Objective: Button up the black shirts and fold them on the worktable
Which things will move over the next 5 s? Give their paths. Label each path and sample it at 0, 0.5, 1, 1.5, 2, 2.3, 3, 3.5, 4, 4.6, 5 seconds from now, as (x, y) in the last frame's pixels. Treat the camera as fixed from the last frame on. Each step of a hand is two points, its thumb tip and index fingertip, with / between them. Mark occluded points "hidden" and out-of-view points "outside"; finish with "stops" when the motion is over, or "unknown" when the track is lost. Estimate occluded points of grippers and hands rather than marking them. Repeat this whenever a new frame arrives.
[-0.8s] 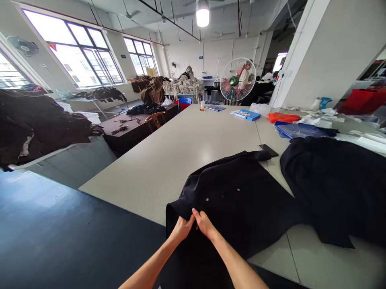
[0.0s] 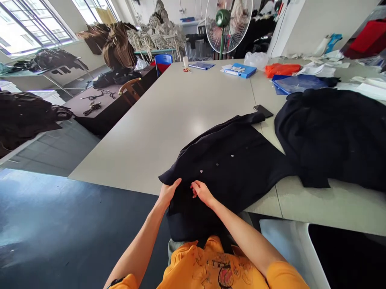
left hand: (183, 180)/(181, 177) (168, 181)/(168, 182) (197, 177)/(201, 174) (195, 167)/(195, 168) (195, 166)/(194, 168) (198, 168)/(198, 169) (203, 176)/(200, 175) (204, 177)/(202, 179) (205, 182)/(201, 183) (206, 180)/(202, 185) (205, 178)/(201, 185)
right hand: (191, 183)/(191, 189) (204, 181)/(202, 186) (211, 183)/(206, 182) (202, 176)/(199, 173) (202, 175)/(201, 176) (203, 169)/(201, 169) (204, 172)/(202, 171) (205, 179)/(200, 175) (203, 182)/(202, 182) stops

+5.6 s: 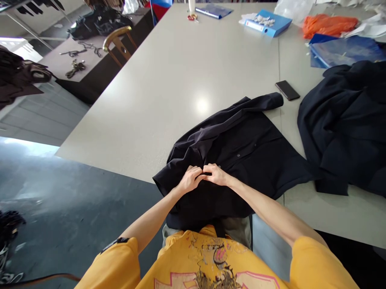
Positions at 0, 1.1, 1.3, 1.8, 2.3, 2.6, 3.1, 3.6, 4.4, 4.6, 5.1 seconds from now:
black button-up shirt: (223, 162) (223, 162) (223, 162) (222, 163) (222, 165) (227, 169) stops
left hand: (206, 174)/(201, 178) (206, 173)/(201, 178) (204, 174)/(202, 175) (202, 170)/(200, 173) (215, 165)/(219, 161) (217, 167)/(219, 165) (221, 165)/(221, 166) (224, 171)/(226, 170) (227, 178)/(226, 174) (227, 177)/(225, 175) (228, 180)/(222, 178)
right hand: (201, 177)/(203, 177) (203, 177)/(203, 177) (205, 175)/(203, 174) (230, 168)/(224, 161) (228, 171)/(224, 164) (228, 178)/(227, 173) (230, 174)/(225, 172) (227, 173)/(224, 173) (224, 174)/(224, 173) (223, 175)/(223, 175) (224, 178)/(223, 178)

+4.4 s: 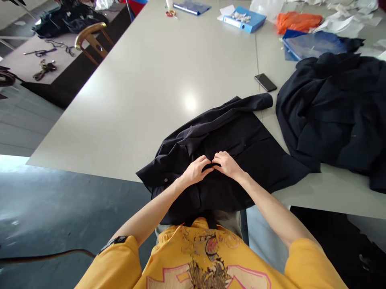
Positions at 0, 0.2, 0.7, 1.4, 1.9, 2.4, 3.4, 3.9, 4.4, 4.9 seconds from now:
black button-up shirt: (214, 161) (214, 161) (214, 162) (216, 162) (215, 163) (215, 164) (216, 175) (215, 181) (213, 180) (214, 178)
left hand: (213, 168)/(212, 164) (213, 167)/(211, 166) (215, 170)/(209, 169) (216, 168)/(211, 173) (215, 168)/(211, 172) (216, 168)/(211, 174) (213, 179)/(211, 177) (220, 186)/(210, 183) (216, 187)/(209, 185) (216, 183)/(209, 183)
right hand: (211, 165)/(211, 164) (210, 166)/(210, 166) (211, 169)/(211, 169) (211, 170)/(212, 171) (211, 170)/(212, 171) (212, 171)/(211, 170) (212, 178)/(211, 178) (209, 186)/(214, 187) (207, 186)/(212, 186) (208, 183)/(212, 184)

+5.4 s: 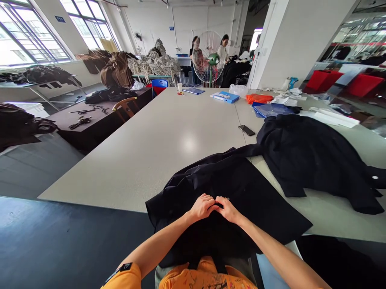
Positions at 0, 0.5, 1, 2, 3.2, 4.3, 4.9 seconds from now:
black button-up shirt: (216, 204) (215, 200) (214, 196) stops
left hand: (218, 207)/(212, 208) (216, 202)/(211, 203) (215, 199)/(210, 202) (216, 198)/(211, 201) (215, 197)/(210, 201) (214, 195)/(210, 201) (214, 198)/(213, 200)
right hand: (212, 206)/(216, 208) (212, 201)/(216, 204) (210, 199)/(214, 202) (210, 198)/(215, 202) (210, 199)/(212, 200) (210, 197)/(211, 199) (215, 201)/(213, 200)

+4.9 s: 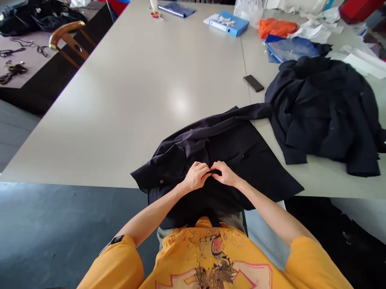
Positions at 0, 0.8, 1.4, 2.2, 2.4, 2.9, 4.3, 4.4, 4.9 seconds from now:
black button-up shirt: (210, 167) (203, 160) (201, 160) (200, 163) (199, 163) (200, 164) (199, 168) stops
left hand: (211, 173)/(210, 174) (169, 152)/(167, 143) (214, 160)/(217, 158) (213, 157)/(214, 157) (212, 161)/(214, 160) (215, 165)/(217, 163) (217, 170)/(212, 169) stops
right hand: (212, 174)/(210, 173) (231, 169)/(226, 162) (226, 173)/(221, 165) (217, 165)/(217, 164) (216, 166)/(215, 166) (216, 164)/(218, 166) (212, 169)/(214, 170) (212, 169)/(214, 170) (212, 170)/(216, 174)

